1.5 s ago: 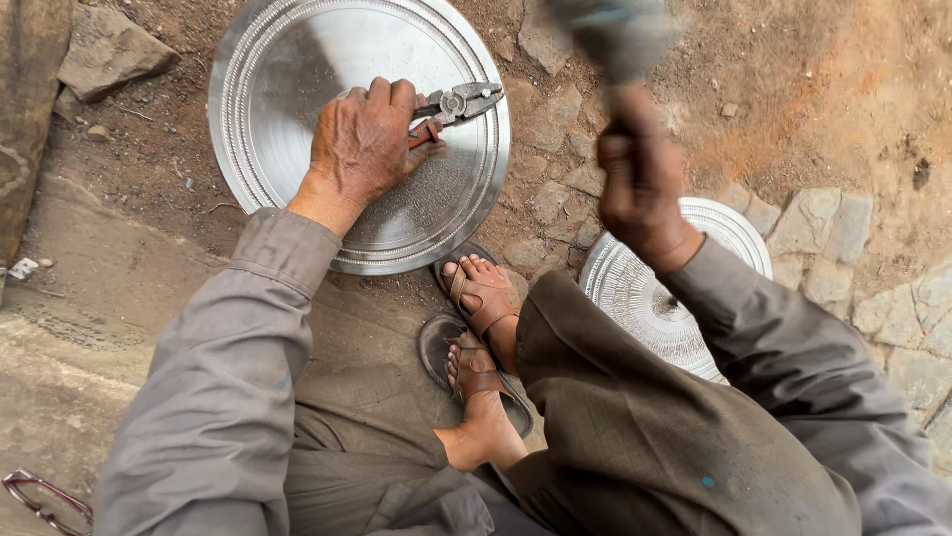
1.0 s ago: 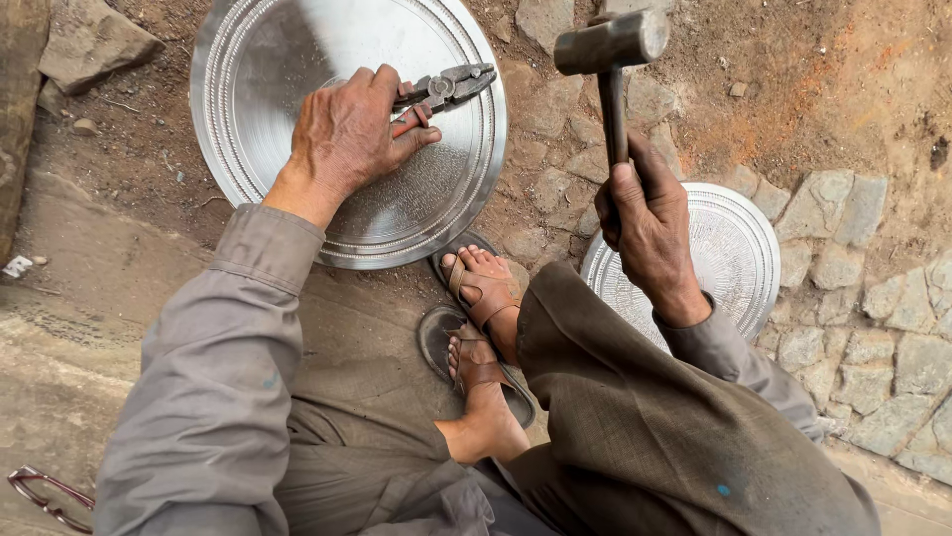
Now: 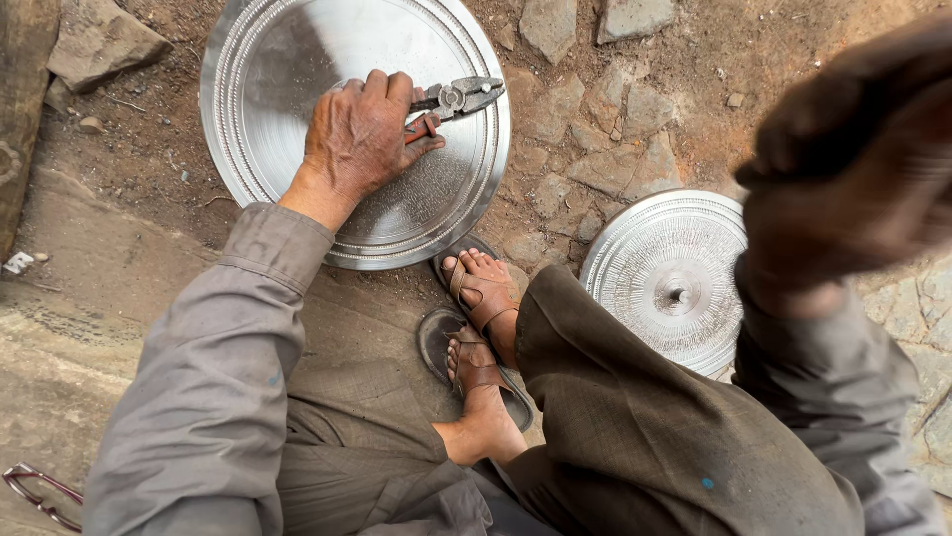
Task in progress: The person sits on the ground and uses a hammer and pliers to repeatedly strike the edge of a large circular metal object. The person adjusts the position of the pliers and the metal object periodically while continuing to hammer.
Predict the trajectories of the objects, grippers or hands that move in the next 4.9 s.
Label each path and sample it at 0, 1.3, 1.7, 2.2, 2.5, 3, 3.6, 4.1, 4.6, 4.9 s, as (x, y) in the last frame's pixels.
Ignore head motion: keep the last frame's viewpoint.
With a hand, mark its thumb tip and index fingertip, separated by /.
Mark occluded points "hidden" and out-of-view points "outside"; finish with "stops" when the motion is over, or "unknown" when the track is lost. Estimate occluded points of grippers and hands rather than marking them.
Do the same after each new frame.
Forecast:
small hammer with wooden handle: hidden (579, 96) (523, 102) (618, 99) (604, 107) (596, 108) (604, 67) (584, 55) (598, 121) (596, 121)
left hand: (446, 138)/(400, 100) (443, 147)/(400, 98) (447, 140)/(404, 103) (441, 153)/(402, 101) (439, 153)/(400, 100) (438, 153)/(401, 100) (442, 151)/(401, 99) (445, 153)/(404, 107) (440, 152)/(400, 101) (437, 155)/(399, 101)
right hand: (848, 78)/outside (608, 174)/(600, 141) (550, 149)/(545, 122) (625, 176)/(606, 150) (614, 183)/(599, 156) (608, 183)/(593, 156) (641, 150)/(617, 130) (615, 138)/(591, 123) (606, 191)/(592, 184) (603, 192)/(591, 183)

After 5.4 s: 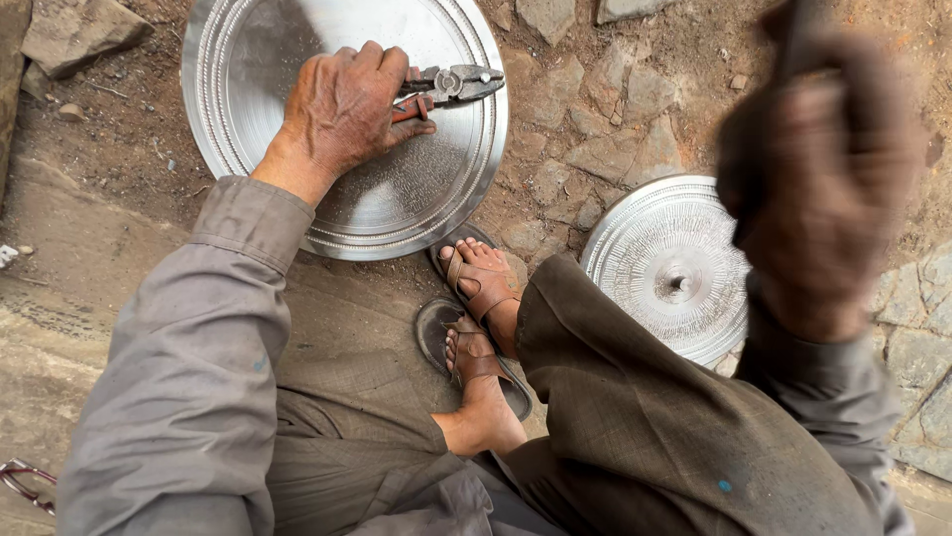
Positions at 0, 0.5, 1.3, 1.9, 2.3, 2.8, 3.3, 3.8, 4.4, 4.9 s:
small hammer with wooden handle: (796, 37) (607, 59) (595, 111) (879, 94) (623, 78) (599, 107) (600, 109) (643, 52) (593, 82) (545, 157)
red-handled pliers: (443, 85) (442, 82) (444, 88) (449, 91) (446, 84) (442, 88) (444, 91) (445, 90) (449, 95) (343, 58)
left hand: (434, 127)/(388, 79) (435, 126)/(394, 78) (434, 135)/(390, 80) (439, 129)/(400, 74) (439, 135)/(398, 81) (435, 131)/(392, 79) (434, 134)/(394, 79) (435, 135)/(395, 74) (442, 132)/(401, 82) outside
right hand: (763, 111)/(725, 108) (623, 154)/(599, 134) (608, 185)/(589, 164) (843, 132)/(760, 85) (635, 161)/(608, 138) (611, 180)/(587, 161) (612, 181)/(588, 161) (668, 149)/(631, 130) (604, 163)/(583, 149) (546, 186)/(559, 154)

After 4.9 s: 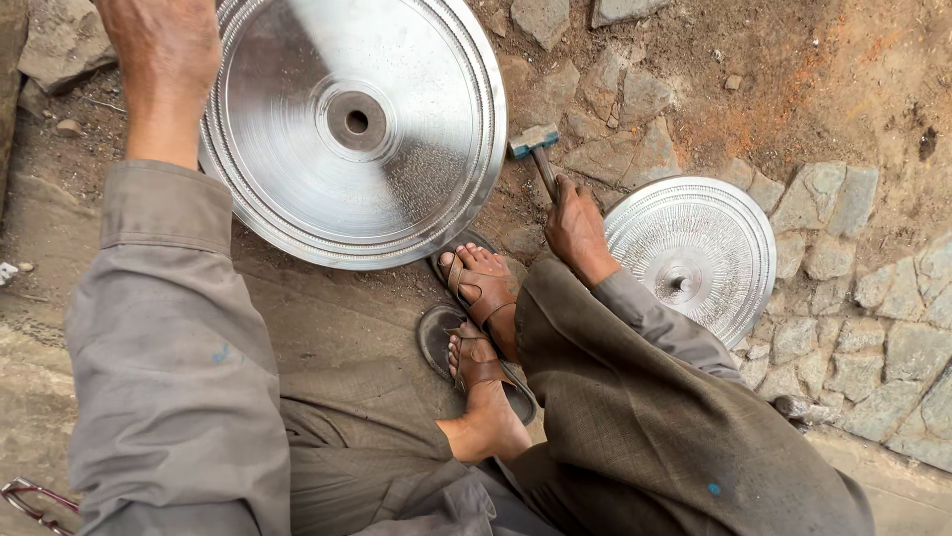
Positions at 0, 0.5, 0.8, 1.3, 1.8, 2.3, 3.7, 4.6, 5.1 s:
small hammer with wooden handle: (541, 161) (542, 180) stops
red-handled pliers: (338, 68) (195, 24) outside (87, 85) (163, 226) (126, 253) (255, 309) (295, 346) outside
left hand: outside outside outside/(157, 31) (124, 80)/(158, 102) (200, 249)/(233, 234) (174, 273)/(217, 249) (315, 343)/(286, 280) (367, 384)/(325, 313) outside/(167, 454)
right hand: (543, 189)/(555, 157) (477, 165)/(472, 138) (480, 121)/(475, 94) (464, 50)/(456, 25) (517, 233)/(516, 215) outside/(946, 168) (457, 493)/(438, 480) (446, 473)/(428, 440) (453, 443)/(453, 426)

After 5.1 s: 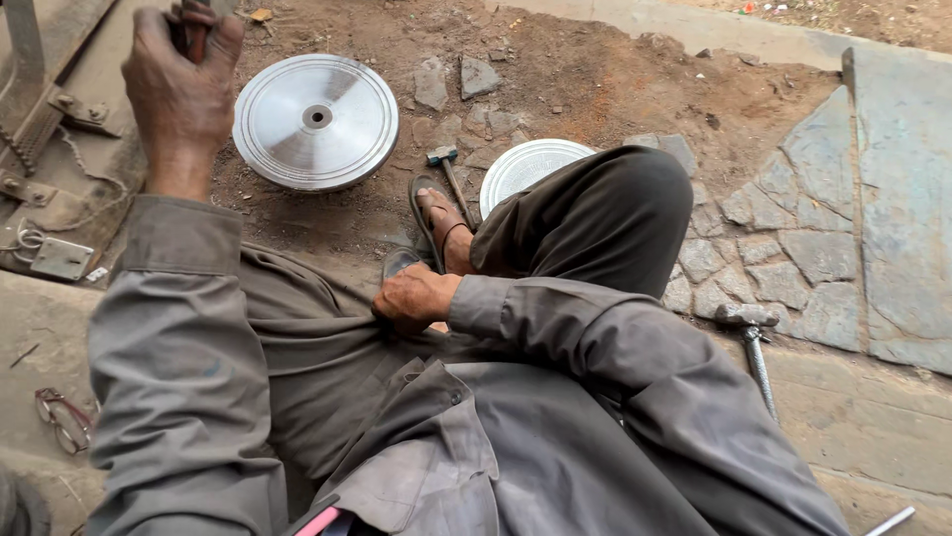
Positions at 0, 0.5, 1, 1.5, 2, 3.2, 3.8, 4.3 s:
small hammer with wooden handle: (452, 179) (452, 179) (452, 179) (458, 199) (449, 196) (460, 223) (457, 215) (397, 77)
red-handled pliers: (193, 18) (255, 59) (289, 82) (315, 101) (333, 91) (341, 109) (341, 109) (341, 98)
left hand: (238, 14)/(199, 34) outside (296, 100)/(271, 118) (322, 120)/(298, 131) (349, 98)/(314, 114) (350, 129)/(316, 125) (352, 132)/(316, 121) (356, 113)/(318, 103)
right hand: (392, 326)/(392, 314) (418, 131)/(438, 116) (425, 128)/(438, 123) (459, 219)/(472, 208) (445, 209)/(452, 226) (458, 232)/(469, 242) (455, 219)/(459, 229) (412, 95)/(410, 75)

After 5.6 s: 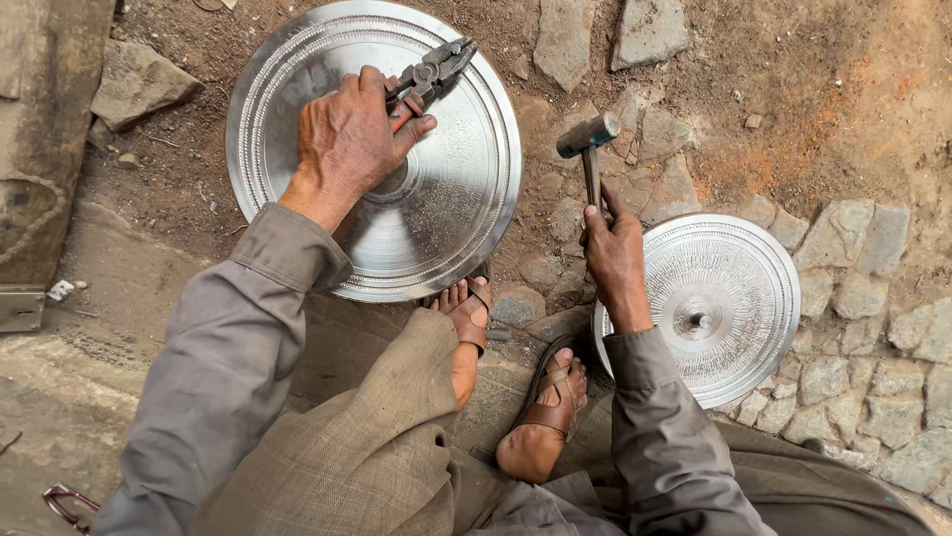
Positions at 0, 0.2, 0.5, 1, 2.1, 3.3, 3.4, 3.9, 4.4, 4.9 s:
small hammer with wooden handle: (591, 161) (596, 147) (597, 129) (877, 98) (596, 106) (629, 72) (625, 76) (607, 64) (520, 42) (623, 71)
right hand: (590, 210)/(598, 183) (592, 203)/(601, 172) (597, 195)/(612, 156) (774, 68)/outside (599, 191)/(605, 156) (620, 167)/(610, 156) (617, 170)/(608, 159) (626, 148)/(624, 104) (574, 111)/(567, 73) (628, 167)/(628, 123)

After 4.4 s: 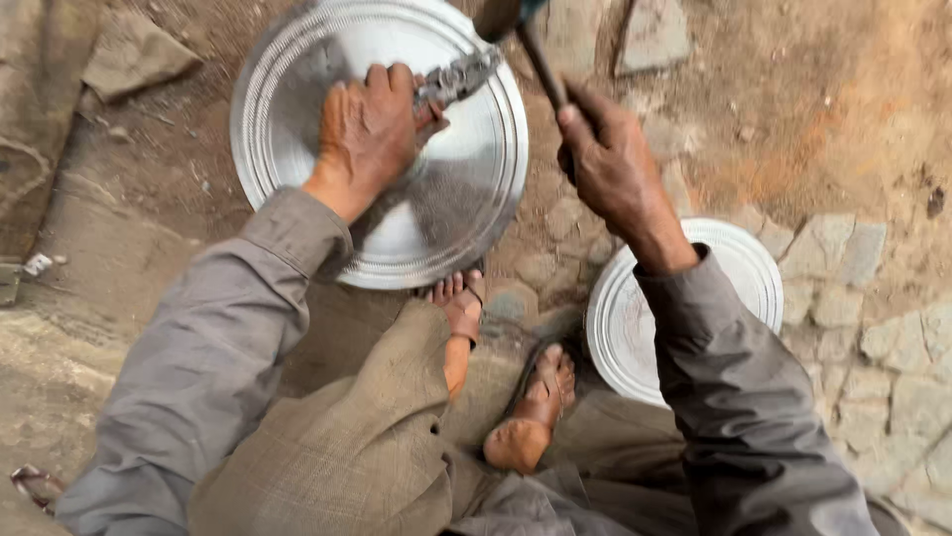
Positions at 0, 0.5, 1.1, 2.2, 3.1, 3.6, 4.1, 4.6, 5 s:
small hammer with wooden handle: (530, 45) (627, 80) (608, 85) (615, 53) (663, 80) (592, 63) (626, 91) (863, 238) (577, 70)
left hand: (459, 119)/(402, 87) (452, 130)/(400, 85) (449, 132)/(397, 86) (462, 124)/(403, 92) (451, 132)/(393, 92) (452, 128)/(401, 88) (445, 138)/(394, 90) (451, 135)/(397, 90) (452, 132)/(402, 87)
right hand: (578, 116)/(573, 78) (627, 173)/(629, 131) (614, 168)/(613, 129) (624, 137)/(618, 95) (687, 117)/(694, 49) (609, 141)/(604, 105) (629, 177)/(636, 132) (848, 101)/outside (597, 159)/(590, 123)

